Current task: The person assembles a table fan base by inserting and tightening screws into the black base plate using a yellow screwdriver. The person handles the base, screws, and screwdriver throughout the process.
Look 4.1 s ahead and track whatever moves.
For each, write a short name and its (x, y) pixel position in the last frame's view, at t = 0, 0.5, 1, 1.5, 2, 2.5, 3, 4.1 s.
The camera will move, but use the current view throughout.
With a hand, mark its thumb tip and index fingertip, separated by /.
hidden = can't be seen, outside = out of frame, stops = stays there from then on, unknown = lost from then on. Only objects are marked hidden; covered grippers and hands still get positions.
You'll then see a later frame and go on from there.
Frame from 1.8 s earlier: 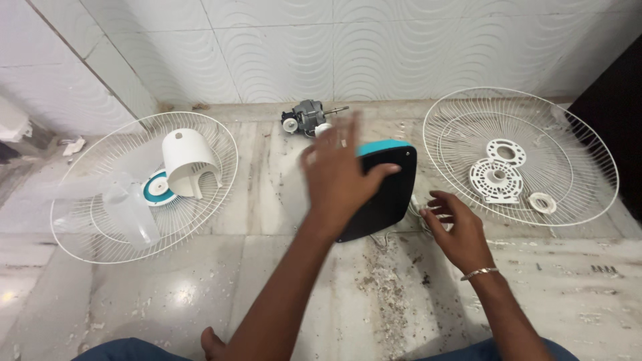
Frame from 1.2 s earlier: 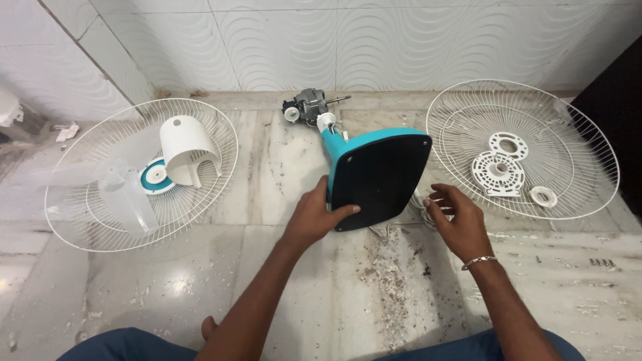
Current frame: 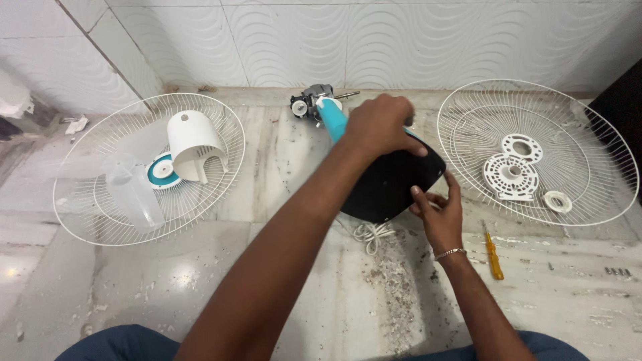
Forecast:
teal fan stand with black base plate: (385, 174) (387, 170) (380, 165) (369, 172) (370, 171) (365, 159) (377, 150) (377, 150)
left hand: (420, 157)/(404, 125) (464, 115)/(439, 87) (352, 171)/(338, 152) (327, 134)/(325, 133) (346, 161)/(339, 137) (344, 152)/(332, 123) (446, 173)/(446, 142) (368, 200)/(367, 182)
right hand: (414, 191)/(446, 173) (402, 200)/(435, 184) (400, 197)/(434, 162) (392, 202)/(413, 189) (409, 204)/(429, 178) (512, 197)/(537, 184) (575, 223)/(580, 223) (486, 217)/(493, 214)

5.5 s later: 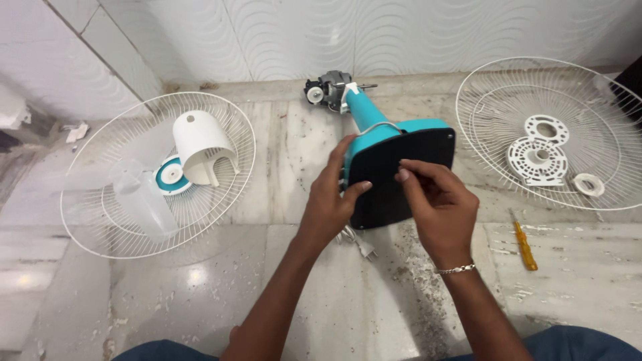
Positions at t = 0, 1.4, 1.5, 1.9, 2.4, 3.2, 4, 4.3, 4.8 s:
yellow screwdriver: (523, 243) (523, 243) (523, 243) (523, 243) (523, 243) hidden (517, 235) (506, 225) (484, 189)
small metal screw: (399, 170) (338, 182) (335, 181) (333, 183) (326, 181) (323, 174) stops
left hand: (368, 183)/(351, 133) (366, 195)/(362, 145) (365, 194)/(361, 145) (363, 195)/(359, 145) (364, 193)/(358, 144) (375, 196)/(358, 145) stops
right hand: (405, 175)/(406, 162) (364, 179)/(368, 173) (363, 179)/(369, 173) (361, 181)/(369, 173) (361, 176)/(369, 174) (471, 165)/(479, 161) (520, 246)/(526, 235) (510, 244)/(517, 233) (479, 206)/(493, 193)

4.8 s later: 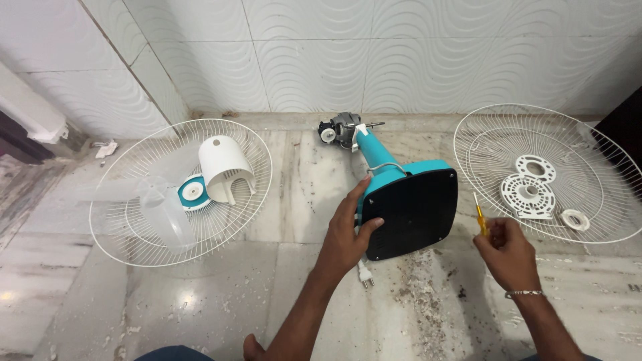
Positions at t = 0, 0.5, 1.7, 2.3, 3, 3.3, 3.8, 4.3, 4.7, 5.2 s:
yellow screwdriver: (481, 221) (447, 212) (401, 228) (397, 223) (417, 217) (451, 208) (455, 199) (460, 221) (480, 218) (487, 217)
left hand: (383, 219)/(368, 176) (386, 216)/(371, 177) (375, 210)/(360, 174) (375, 207)/(359, 173) (375, 211)/(357, 170) (376, 199)/(348, 160) (463, 308)/(431, 288) (455, 324)/(424, 286) (438, 288)/(408, 242) (413, 235)/(382, 182)
right hand: (477, 236)/(490, 225) (453, 226)/(453, 204) (399, 236)/(402, 221) (395, 230)/(398, 214) (413, 223)/(419, 208) (446, 210)/(450, 197) (457, 204)/(458, 196) (456, 219)/(455, 210) (476, 218)/(473, 210) (484, 218)/(480, 209)

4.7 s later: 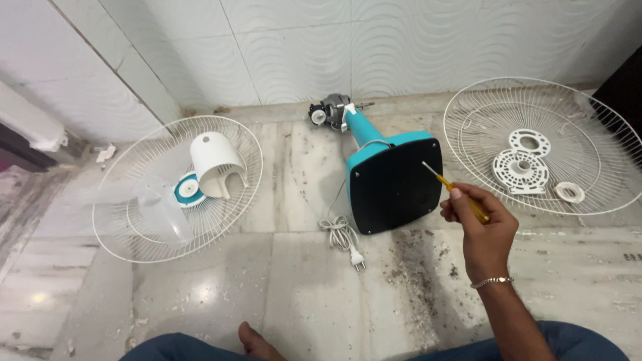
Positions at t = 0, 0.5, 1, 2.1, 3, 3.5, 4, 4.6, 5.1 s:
teal fan stand with black base plate: (389, 175) (389, 175) (389, 175) (377, 170) (378, 171) (382, 171) (380, 172) stops
yellow screwdriver: (455, 193) (462, 191) (464, 178) (376, 196) (374, 198) (373, 199) (370, 194) (365, 200) (366, 199)
left hand: (405, 262)/(372, 218) (384, 212)/(348, 162) (370, 192)/(336, 136) (354, 189)/(343, 153) (356, 190)/(345, 154) (359, 191)/(352, 154) (347, 203)/(345, 157) stops
right hand: (455, 193)/(454, 185) (463, 193)/(461, 184) (464, 180)/(463, 171) (374, 202)/(375, 188) (371, 204)/(373, 190) (368, 204)/(378, 196) (381, 195)/(378, 202) (366, 211)/(367, 198) (369, 209)/(370, 197)

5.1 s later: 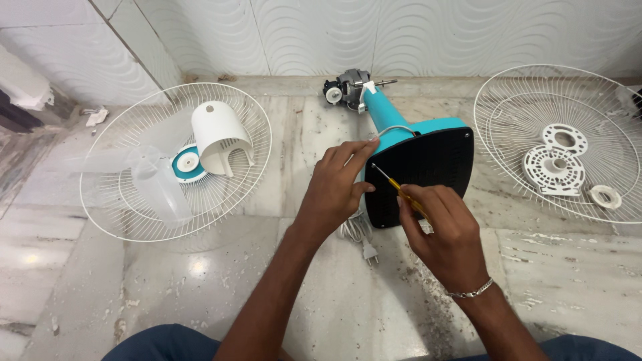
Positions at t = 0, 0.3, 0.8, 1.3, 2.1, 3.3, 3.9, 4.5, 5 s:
yellow screwdriver: (400, 191) (400, 190) (405, 196) (404, 184) (402, 192) (398, 184) (421, 191) (397, 182) (404, 193)
right hand: (401, 202)/(405, 189) (401, 202)/(404, 189) (399, 196)/(407, 194) (420, 192)/(415, 191) (399, 198)/(401, 182) (407, 189)/(403, 192) (413, 195)/(420, 176) (405, 200)/(403, 184) (398, 194)/(403, 193)

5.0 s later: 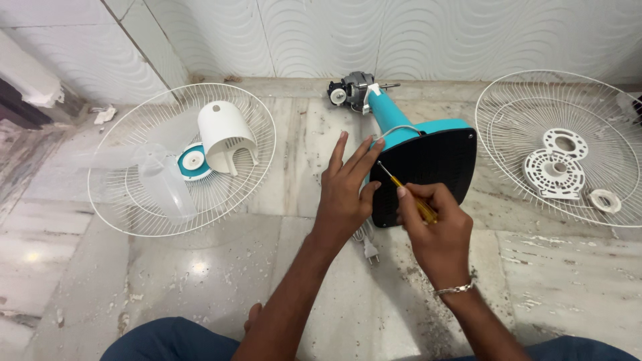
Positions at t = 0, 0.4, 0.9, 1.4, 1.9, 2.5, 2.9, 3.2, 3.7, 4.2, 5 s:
yellow screwdriver: (407, 193) (415, 177) (412, 192) (399, 187) (401, 184) (410, 191) (409, 190) (410, 191) (400, 182) (402, 182) (408, 192)
right hand: (402, 193)/(406, 192) (436, 181)/(425, 180) (406, 196)/(410, 180) (398, 196)/(404, 181) (416, 184)/(407, 190) (405, 196)/(408, 178) (405, 195)/(406, 178) (406, 195)/(407, 180) (401, 196)/(406, 177) (414, 179)/(406, 190) (402, 194)/(408, 181)

